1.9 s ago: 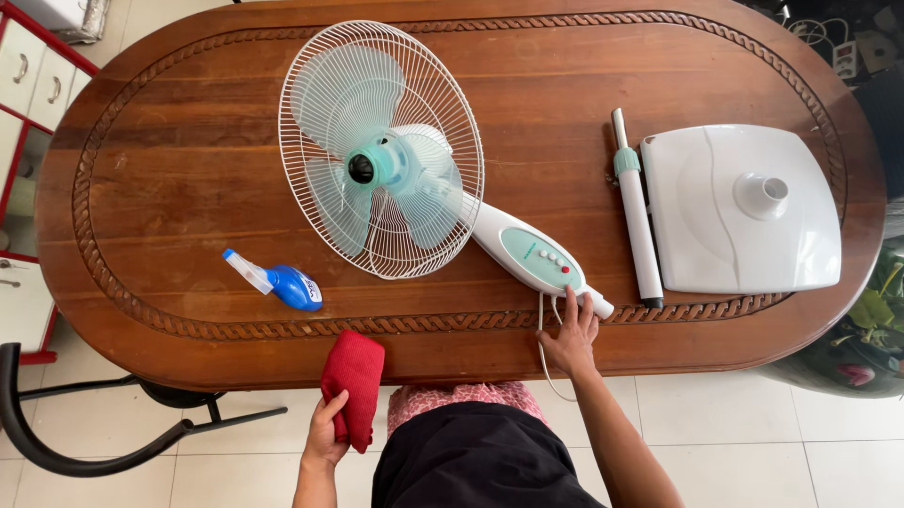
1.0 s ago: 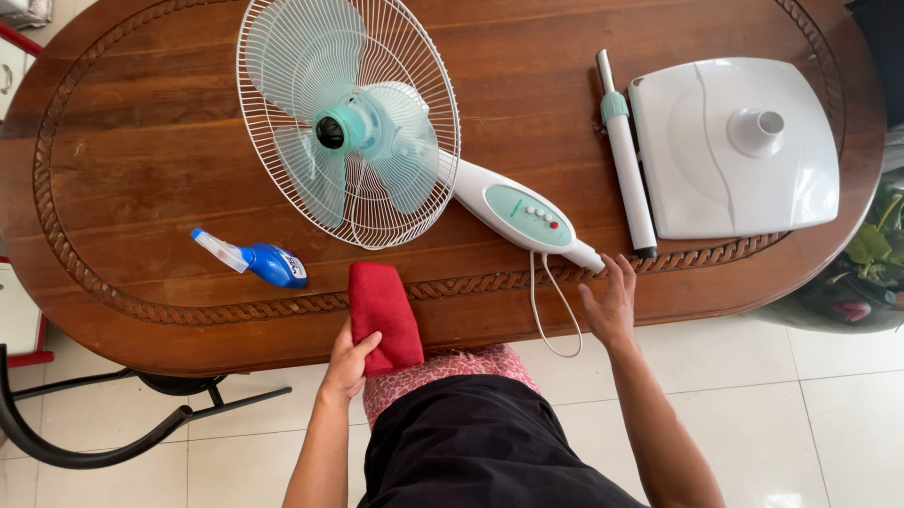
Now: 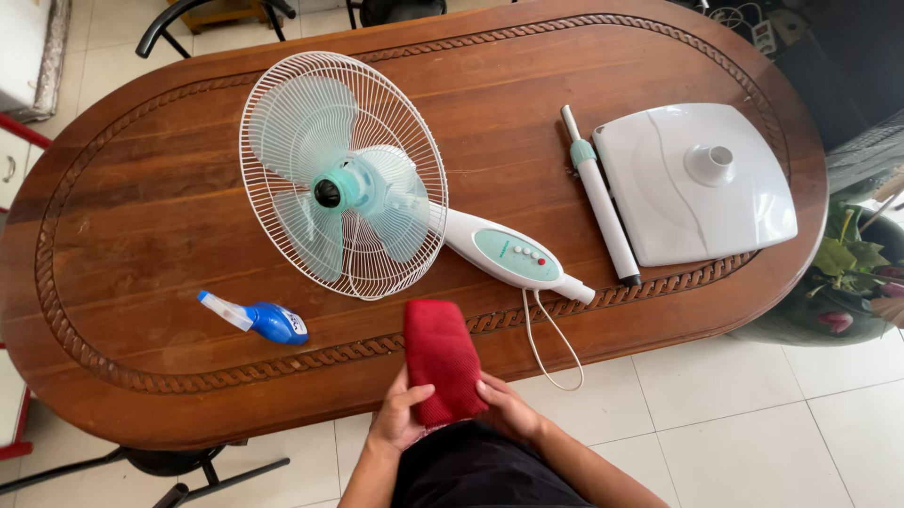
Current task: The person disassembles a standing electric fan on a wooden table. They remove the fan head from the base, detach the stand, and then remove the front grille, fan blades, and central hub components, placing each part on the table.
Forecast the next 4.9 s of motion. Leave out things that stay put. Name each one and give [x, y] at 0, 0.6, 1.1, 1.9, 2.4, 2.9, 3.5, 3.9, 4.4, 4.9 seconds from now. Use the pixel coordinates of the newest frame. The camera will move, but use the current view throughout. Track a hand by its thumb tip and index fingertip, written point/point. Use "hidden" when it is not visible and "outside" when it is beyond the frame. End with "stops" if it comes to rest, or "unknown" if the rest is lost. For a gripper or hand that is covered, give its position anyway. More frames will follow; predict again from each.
white fan head with grille and control column: [388, 202] [388, 202] [388, 202] [377, 202] [368, 204] [364, 197] [356, 191] [349, 191] [358, 198] [352, 194]
red folded cloth: [442, 360] [471, 363] [457, 359] [524, 224] [506, 242] [492, 257] [468, 281] [455, 308] [429, 298] [418, 360]
left hand: [431, 390]/[434, 347] [461, 393]/[463, 360] [441, 389]/[447, 362] [450, 342]/[452, 329] [463, 289]/[440, 266] [458, 293]/[422, 260] [433, 295]/[391, 274] [416, 291]/[378, 278] [411, 308]/[383, 288] [415, 368]/[419, 350]
right hand: [479, 384]/[459, 369] [488, 354]/[473, 347] [473, 347]/[461, 338] [537, 247]/[540, 220] [508, 263]/[521, 245] [497, 278]/[498, 268] [469, 300]/[469, 293] [462, 339]/[457, 317] [452, 321]/[444, 291] [437, 360]/[432, 335]

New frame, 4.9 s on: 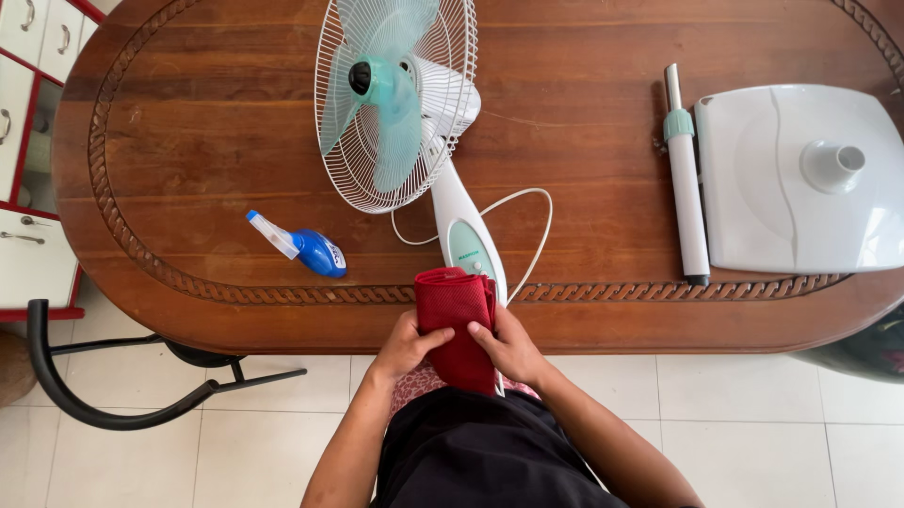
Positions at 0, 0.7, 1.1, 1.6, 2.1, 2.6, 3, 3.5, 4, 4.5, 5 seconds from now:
white fan head with grille and control column: [417, 127] [426, 130] [454, 154] [461, 148] stops
red folded cloth: [456, 323] [389, 329] [338, 338] [288, 295] [276, 280] stops
black blade knob: [359, 78] [359, 78] [359, 78] [359, 78] [359, 78] [397, 139] [397, 136] [397, 137] [403, 138] stops
translucent teal fan blades: [377, 79] [377, 79] [377, 79] [377, 79] [377, 79] [402, 117] [407, 116] [406, 120] [416, 125] stops
left hand: [451, 330]/[458, 310] [378, 323]/[381, 311] [328, 333]/[327, 321] [276, 308]/[249, 307] [378, 179]/[351, 146] [413, 145]/[388, 134] [411, 136]/[389, 141] [409, 135]/[386, 142] [413, 136]/[387, 147] [413, 135]/[391, 153] [409, 132]/[402, 166]
right hand: [475, 325]/[473, 297] [513, 352]/[524, 291] [625, 313]/[614, 269] [643, 282]/[652, 245] [482, 174]/[489, 131] [459, 152]/[465, 119] [452, 172]/[449, 151] [451, 175]/[443, 152] [460, 177]/[453, 157] stops

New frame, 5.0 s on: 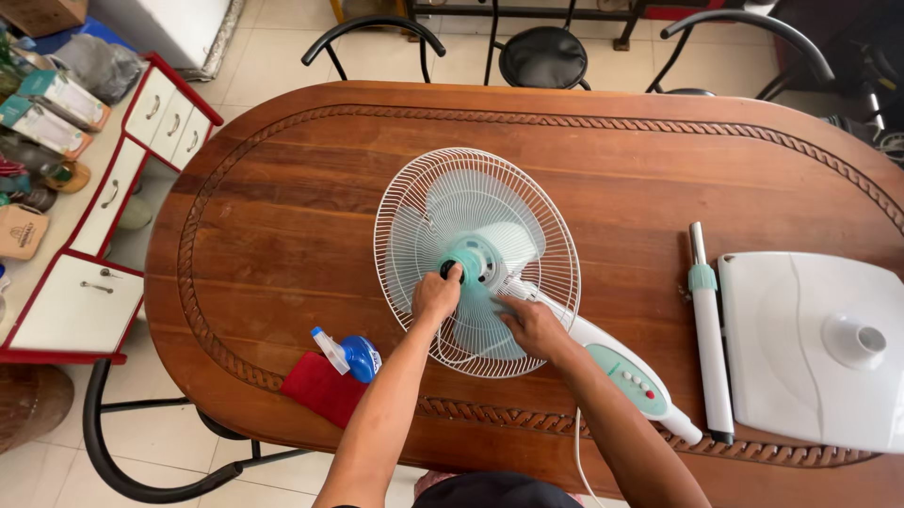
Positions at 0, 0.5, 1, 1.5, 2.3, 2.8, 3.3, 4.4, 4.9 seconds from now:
white fan head with grille and control column: [506, 285] [506, 285] [506, 285] [506, 285] [518, 292] [519, 282] [505, 274] [442, 245] [456, 241]
black blade knob: [449, 271] [444, 270] [445, 267] [447, 268] [471, 270] [471, 270] [471, 270] [429, 271] [433, 267]
translucent teal fan blades: [462, 264] [461, 263] [460, 261] [462, 262] [420, 252] stops
left hand: [457, 264]/[446, 289] [455, 266]/[430, 275] [455, 269]/[435, 267] [454, 279]/[443, 261] [426, 224]/[421, 196] [407, 201]/[410, 171] [389, 214]/[381, 189] [353, 227]/[331, 206] [344, 261]/[342, 256]
right hand: [499, 316]/[491, 294] [496, 320]/[488, 297] [496, 321]/[485, 296] [502, 324]/[486, 298] [548, 324]/[562, 299] [511, 339]/[582, 337] [505, 324]/[577, 320] [414, 281]/[422, 255] [430, 284]/[417, 259]

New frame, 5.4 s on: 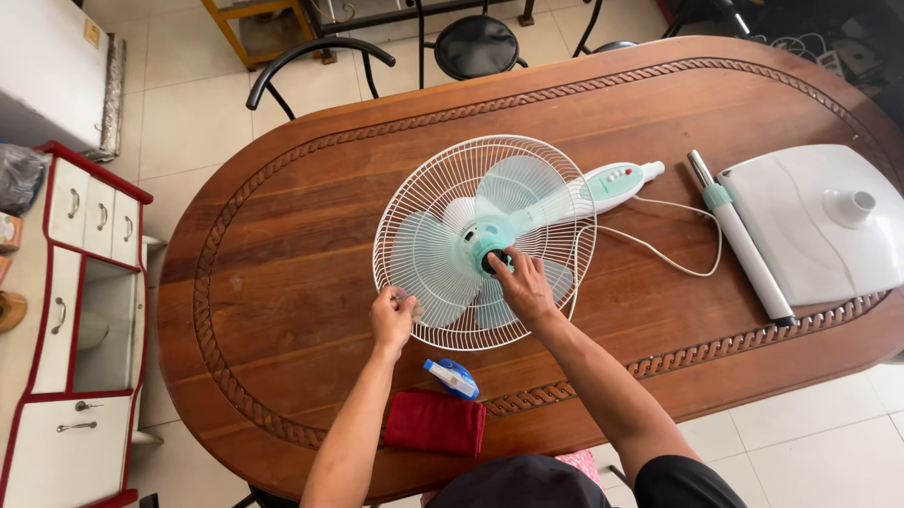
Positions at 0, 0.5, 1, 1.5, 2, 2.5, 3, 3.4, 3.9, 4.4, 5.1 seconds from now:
left hand: [413, 298]/[409, 296] [415, 299]/[411, 297] [414, 301]/[410, 300] [418, 302]/[411, 303] [422, 304]/[416, 305] [419, 306]/[414, 305] [419, 308]/[414, 306] [421, 308]/[415, 308] [421, 305]/[415, 304] [425, 308]/[419, 305] [430, 310]/[423, 308]
right hand: [498, 276]/[491, 256] [493, 276]/[492, 252] [496, 270]/[492, 254] [489, 275]/[497, 258] [483, 258]/[507, 259] [504, 247]/[502, 277] [502, 301]/[512, 263] [499, 299]/[501, 269] [489, 301]/[492, 258] [503, 296]/[511, 256] [496, 281]/[500, 248]

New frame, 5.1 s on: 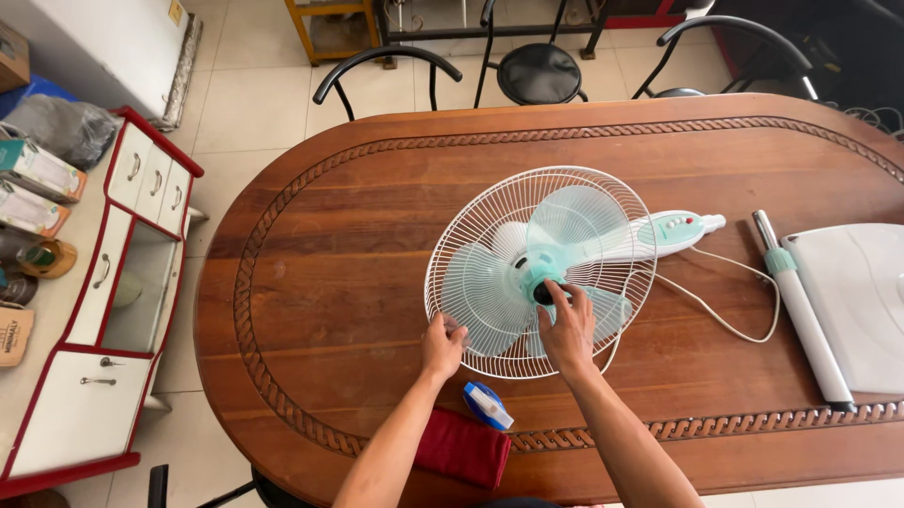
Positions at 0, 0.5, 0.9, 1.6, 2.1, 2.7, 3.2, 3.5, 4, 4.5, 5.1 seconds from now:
white fan head with grille and control column: [565, 261] [566, 264] [566, 265] [565, 263] [563, 260] [564, 263] [561, 264] [559, 270] [557, 268] [541, 268] [566, 273]
black blade knob: [545, 292] [546, 296] [547, 297] [547, 297] [547, 295] [549, 297] [550, 302] [549, 306] [547, 303] [615, 351] [764, 419]
left hand: [463, 330]/[457, 327] [463, 332]/[457, 330] [464, 329]/[457, 326] [462, 326]/[456, 323] [460, 328]/[455, 325] [461, 327]/[454, 325] [460, 327]/[452, 324] [458, 325]/[450, 323] [453, 315]/[442, 306] [439, 316]/[419, 292] [602, 377]/[592, 356]
right hand: [540, 313]/[550, 281] [543, 309]/[560, 308] [536, 318]/[548, 284] [545, 322]/[551, 287] [543, 327]/[556, 289] [541, 323]/[543, 285] [543, 323]/[545, 287] [547, 322]/[568, 291] [544, 320]/[558, 292] [614, 351]/[619, 357] [757, 427]/[775, 420]

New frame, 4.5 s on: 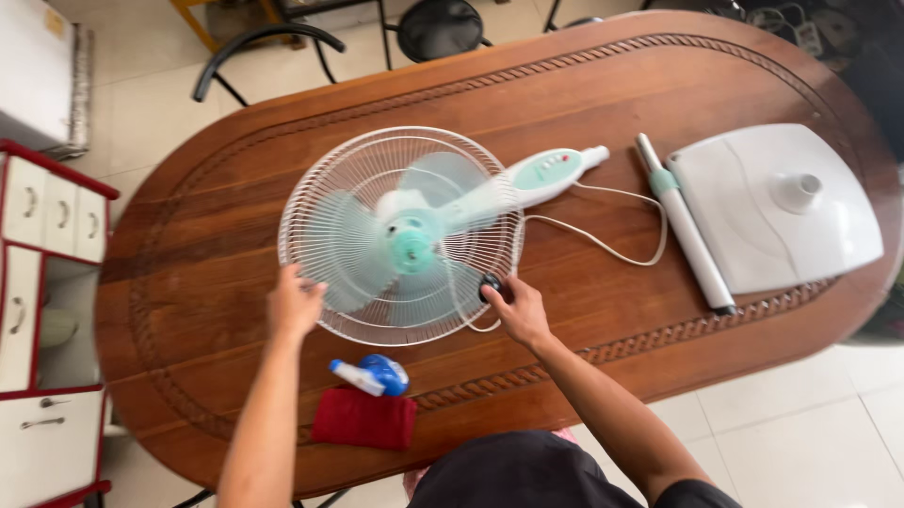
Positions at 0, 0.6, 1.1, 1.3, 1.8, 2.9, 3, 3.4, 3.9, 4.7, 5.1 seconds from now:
black blade knob: [490, 288] [648, 325] [560, 379] [542, 391] [459, 404] [300, 384] stops
left hand: [322, 286]/[299, 267] [462, 315]/[447, 296] [557, 385]/[538, 365] [538, 396]/[522, 378] [469, 417]/[454, 397] [301, 383]/[292, 369] [301, 383]/[293, 371] [295, 401]/[281, 392] [276, 432]/[263, 425] [277, 445]/[268, 436] [272, 450]/[263, 441]
right hand: [486, 289]/[498, 293] [641, 333]/[659, 324] [574, 393]/[554, 363] [558, 405]/[534, 376] [474, 417]/[451, 395] [461, 295]/[468, 269] [455, 295]/[467, 265] [446, 276]/[453, 267] [430, 273]/[433, 269] [432, 268]/[429, 265] [430, 271]/[427, 264]

